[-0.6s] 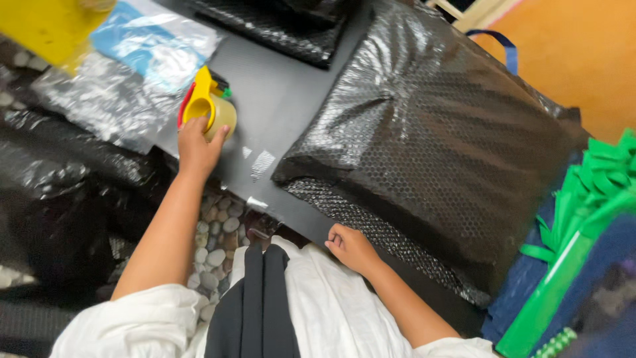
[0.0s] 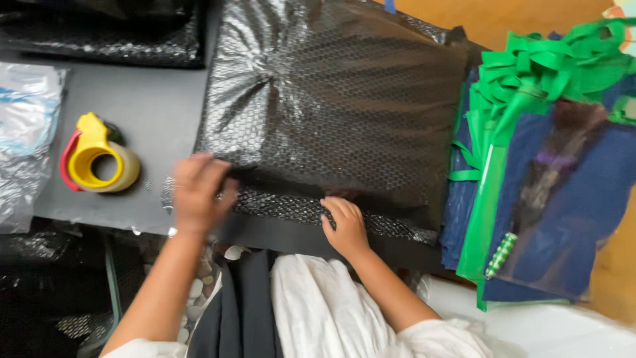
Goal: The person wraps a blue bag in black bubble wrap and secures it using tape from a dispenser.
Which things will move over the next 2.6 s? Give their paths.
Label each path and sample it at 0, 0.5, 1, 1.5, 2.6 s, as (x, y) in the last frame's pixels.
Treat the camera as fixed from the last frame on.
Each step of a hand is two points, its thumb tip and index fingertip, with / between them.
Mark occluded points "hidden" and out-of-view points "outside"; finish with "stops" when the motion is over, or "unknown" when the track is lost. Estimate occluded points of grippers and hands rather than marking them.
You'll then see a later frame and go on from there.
left hand: (230, 179)/(227, 162) (306, 200)/(317, 182) (314, 211)/(313, 178) (307, 215)/(311, 176) (308, 172)/(313, 164)
right hand: (324, 217)/(321, 201) (314, 232)/(318, 208) (318, 234)/(330, 182) (330, 208)/(325, 205) (342, 178)/(342, 176)

